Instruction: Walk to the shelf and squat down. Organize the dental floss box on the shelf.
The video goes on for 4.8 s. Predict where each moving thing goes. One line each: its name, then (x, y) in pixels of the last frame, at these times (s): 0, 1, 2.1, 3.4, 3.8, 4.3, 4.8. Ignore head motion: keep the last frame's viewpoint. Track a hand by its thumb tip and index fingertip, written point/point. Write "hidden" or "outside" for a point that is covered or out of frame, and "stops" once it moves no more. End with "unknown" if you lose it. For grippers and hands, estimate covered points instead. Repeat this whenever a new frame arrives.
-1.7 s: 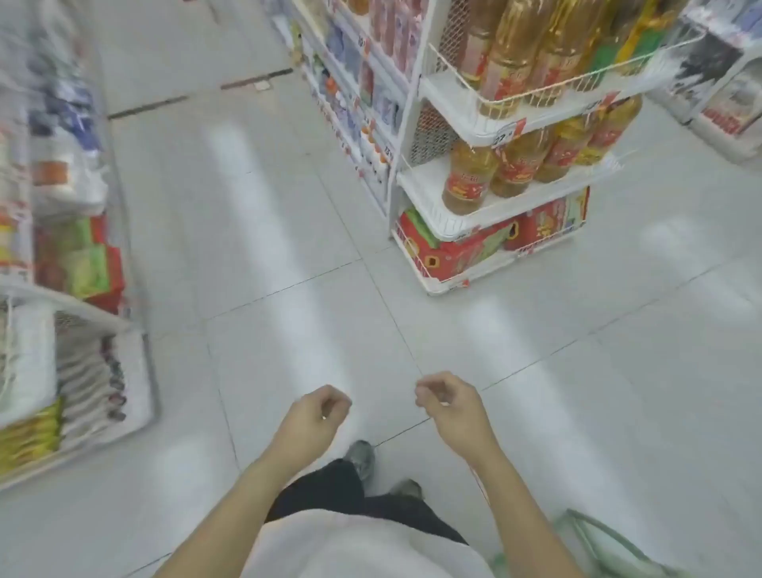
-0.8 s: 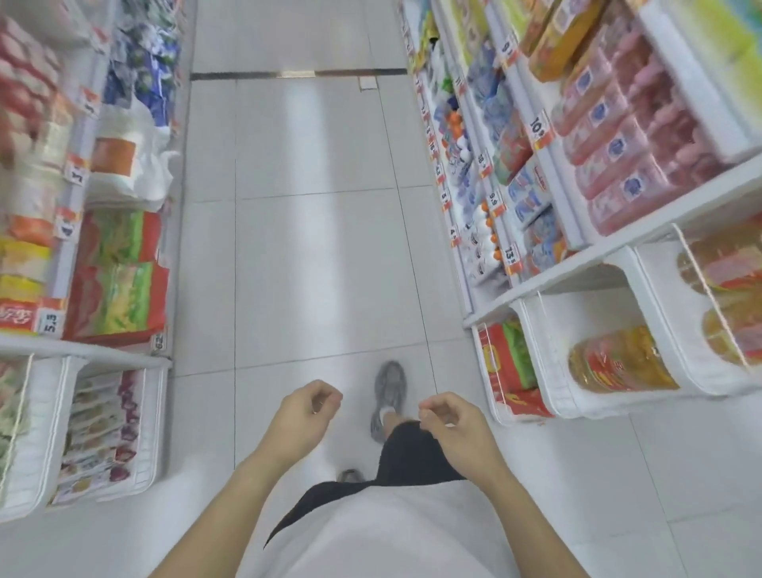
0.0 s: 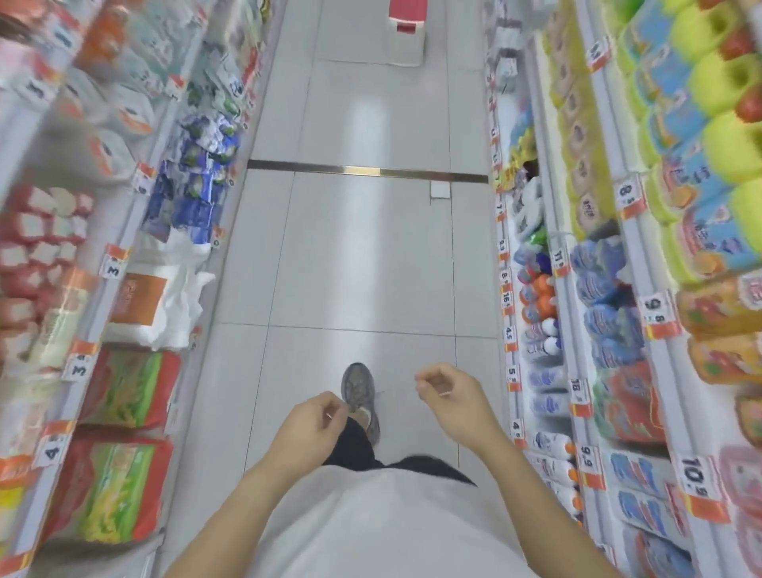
left hand: (344, 409)/(347, 419) outside outside outside outside outside outside
right hand: (418, 384)/(415, 384) outside outside outside outside outside outside

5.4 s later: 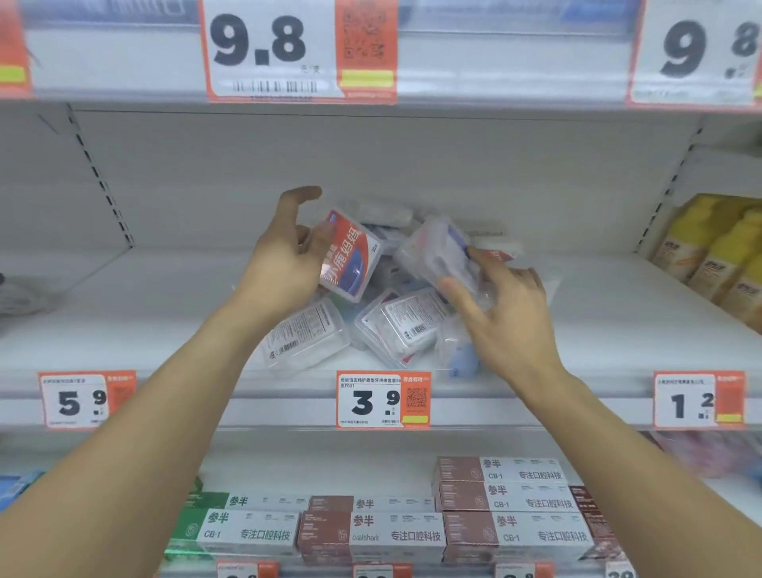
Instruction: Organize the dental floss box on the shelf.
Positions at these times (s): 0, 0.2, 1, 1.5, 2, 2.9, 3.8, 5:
red and blue floss box: (349, 255) (354, 267) (361, 267) (349, 246) (465, 272) (420, 286) (377, 274) (399, 283)
red and blue floss box: (441, 253) (491, 235) (446, 258) (419, 234) (571, 228) (687, 336) stops
red and blue floss box: (447, 251) (447, 251) (447, 251) (447, 251) (447, 251) (447, 251) (472, 252) (410, 251)
left hand: (323, 221)/(320, 194) (340, 236)/(344, 207) (368, 251)/(363, 217) (339, 223)/(339, 217) (458, 232)/(455, 204) (441, 299)/(411, 287) (363, 247)/(357, 266) (406, 218)/(399, 240)
right hand: (444, 276)/(464, 250) (486, 249)/(503, 230) (477, 222)/(494, 277) (435, 219)/(437, 241) (584, 199)/(586, 202) (573, 250)/(560, 245) (476, 234)/(491, 214) (491, 263)/(507, 252)

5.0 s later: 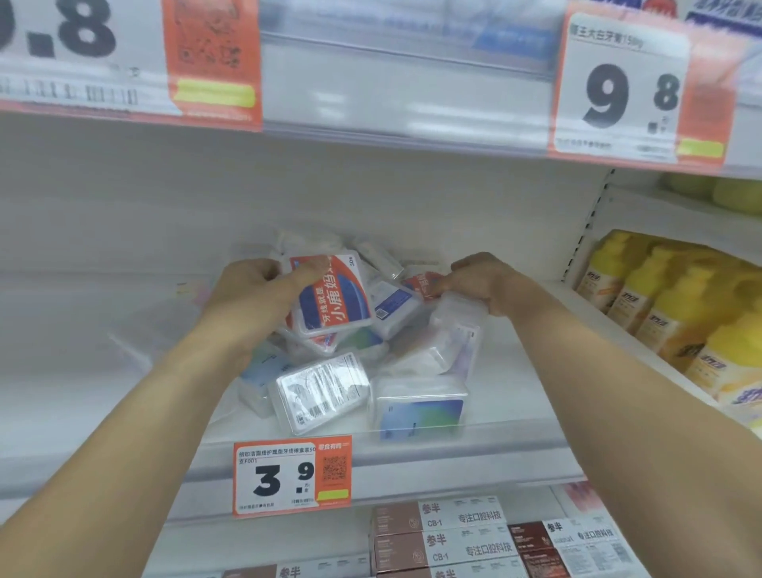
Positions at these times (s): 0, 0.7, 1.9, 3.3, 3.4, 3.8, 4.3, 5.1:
red and blue floss box: (317, 330) (314, 311) hidden (637, 365) stops
red and blue floss box: (330, 292) (317, 284) (611, 344) (638, 339) stops
red and blue floss box: (425, 284) (347, 245) (592, 307) (606, 309) stops
red and blue floss box: hidden hidden hidden (369, 309) (366, 301) (374, 286) (327, 287) (377, 288)
red and blue floss box: hidden hidden hidden hidden hidden hidden (380, 303) (429, 275)
pink and yellow floss box: (347, 314) (347, 314) (347, 314) (290, 293) (290, 296) (306, 320) (324, 348) (324, 348)
left hand: (325, 254)/(319, 278) (301, 218)/(294, 243) (487, 363)/(464, 295) (276, 305)/(248, 277) (280, 309)/(252, 280) (380, 292)/(353, 227) (324, 276)/(306, 269) (363, 246)/(368, 249)
right hand: (424, 297)/(442, 285) (363, 246)/(365, 264) (619, 287)/(649, 315) (358, 337)/(369, 286) (360, 323)/(372, 281) (399, 234)/(369, 284) (379, 318)/(391, 304) (414, 265)/(433, 245)

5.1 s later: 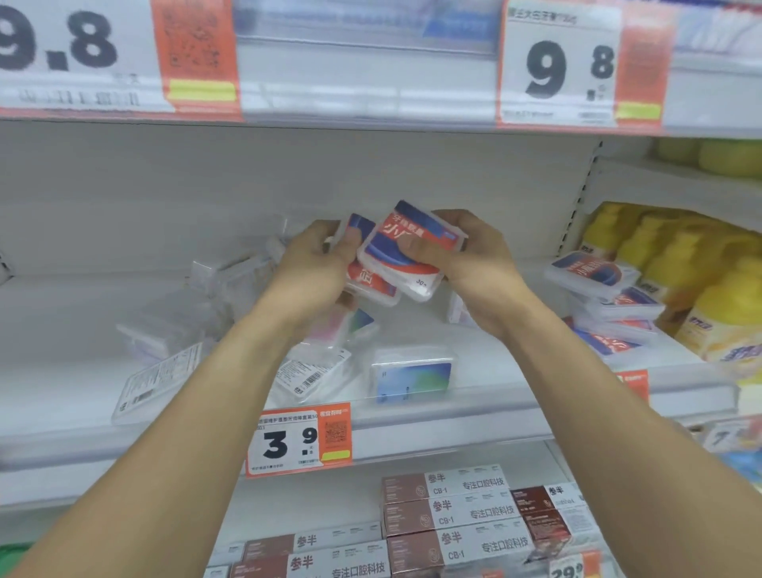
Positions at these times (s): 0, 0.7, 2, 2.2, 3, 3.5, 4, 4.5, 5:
red and blue floss box: (366, 265) (532, 293) (573, 275) (571, 273) (603, 295) stops
red and blue floss box: (411, 248) (657, 298) (584, 304) (576, 309) (562, 334) stops
wrapped lavender floss box pack: hidden hidden (473, 287) (456, 293) (423, 285) (400, 289) (371, 256) (144, 260) (10, 364)
wrapped lavender floss box pack: (164, 328) (164, 328) (164, 328) (164, 328) (164, 328) (164, 328) (164, 328) (164, 328) (158, 344)
left hand: (352, 228)/(358, 231) (570, 277)/(550, 254) (495, 295)/(490, 245) (467, 288)/(461, 248) (447, 275)/(415, 233) (381, 263)/(360, 297) (360, 303)/(323, 242) (99, 235)/(108, 255) outside
right hand: (400, 242)/(418, 223) (614, 282)/(589, 274) (561, 283)/(587, 265) (551, 293)/(574, 267) (445, 299)/(451, 218) (404, 277)/(387, 276) (365, 257)/(376, 241) (278, 296)/(287, 276) (124, 356)/(142, 313)

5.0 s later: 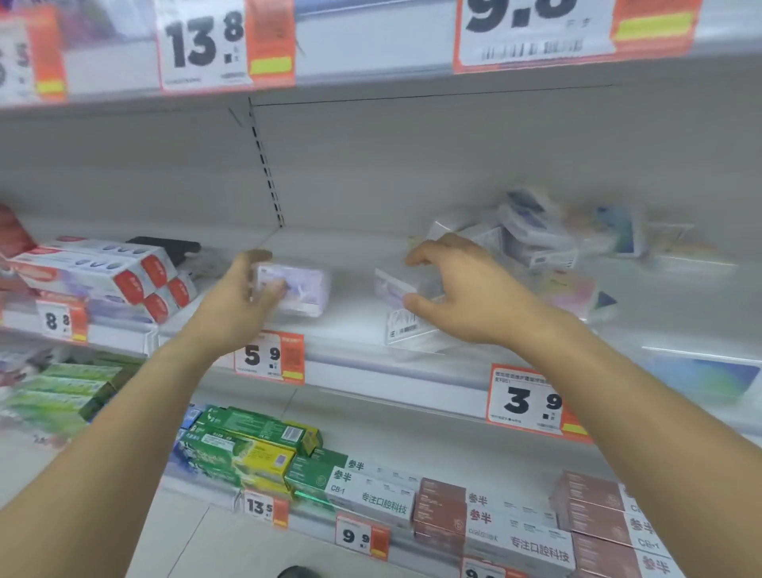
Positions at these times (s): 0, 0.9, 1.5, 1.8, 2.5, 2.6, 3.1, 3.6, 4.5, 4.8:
wrapped lavender floss box pack: (292, 288) (243, 285) (232, 291) (215, 284) stops
wrapped lavender floss box pack: (405, 290) (296, 239) (275, 294) (271, 297) (263, 303) stops
clear floss box with barcode label: (414, 328) (414, 328) (414, 328) (414, 328) (414, 328) (414, 328) (437, 326) (431, 303) (416, 308) (416, 308)
pink and yellow floss box: (569, 294) (569, 294) (569, 294) (569, 294) (569, 294) (569, 294) (569, 294) (660, 257) (666, 306) (729, 316)
left hand: (283, 280)/(270, 253) (242, 291)/(242, 266) (215, 305)/(234, 273) (295, 283)/(312, 251) (451, 274)/(448, 237) (452, 267)/(445, 241) (468, 360)/(467, 298) (458, 324)/(445, 265) (568, 276)/(566, 247) (596, 280)/(593, 257)
right hand: (402, 293)/(408, 260) (280, 233)/(315, 213) (272, 310)/(272, 266) (365, 241)/(373, 207) (518, 276)/(523, 221) (525, 288)/(528, 227) (531, 297)/(542, 240) (630, 235)/(629, 240) (649, 341)/(651, 265) (709, 308)/(711, 282)

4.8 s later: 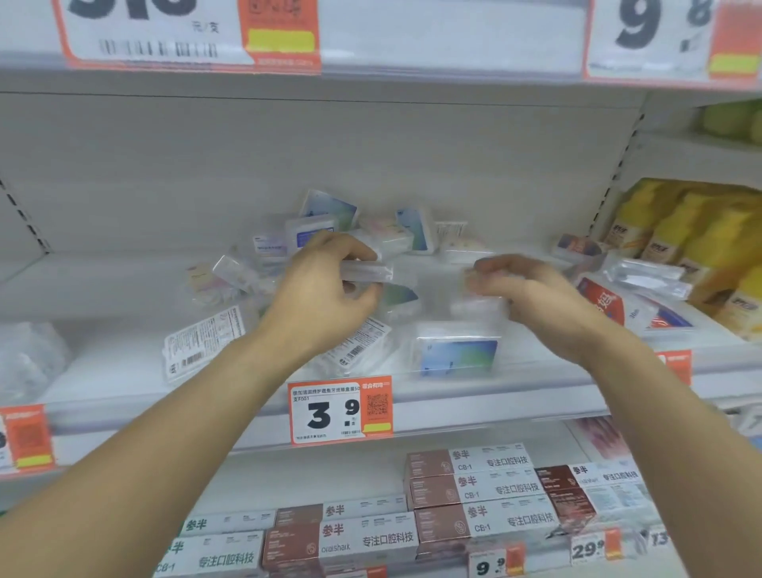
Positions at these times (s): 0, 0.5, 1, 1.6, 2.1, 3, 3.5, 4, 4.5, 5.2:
clear floss box with barcode label: (205, 342) (218, 336) (231, 330) (320, 290) hidden hidden hidden hidden hidden hidden
blue-green floss box: (457, 350) (434, 344) stops
pink and yellow floss box: (479, 298) hidden hidden (411, 265) (352, 321) stops
wrapped white floss box pack: (345, 255) (345, 255) (345, 255) (345, 255) (345, 255) (314, 217) (211, 253) (202, 276) (177, 293) (85, 248)
wrapped lavender floss box pack: (269, 243) (269, 243) (269, 243) (269, 243) (269, 243) (269, 243) (269, 243) (269, 243) (274, 247) (208, 216)
left hand: (376, 283)/(373, 261) (388, 262)/(381, 259) (263, 358)/(260, 291) (319, 281)/(312, 265) (309, 269)/(293, 272) (284, 232)/(238, 184) (221, 215)/(194, 231) (224, 252)/(199, 257) (201, 273)/(181, 260) (118, 293)/(90, 204)
right hand: (458, 295)/(466, 271) (420, 351)/(414, 292) (347, 323)/(347, 272) (425, 203)/(427, 239) (365, 330)/(368, 295) (296, 177)/(303, 203) (379, 258)/(387, 209) (281, 213)/(285, 195) (281, 254)/(267, 218) (214, 181)/(219, 199)

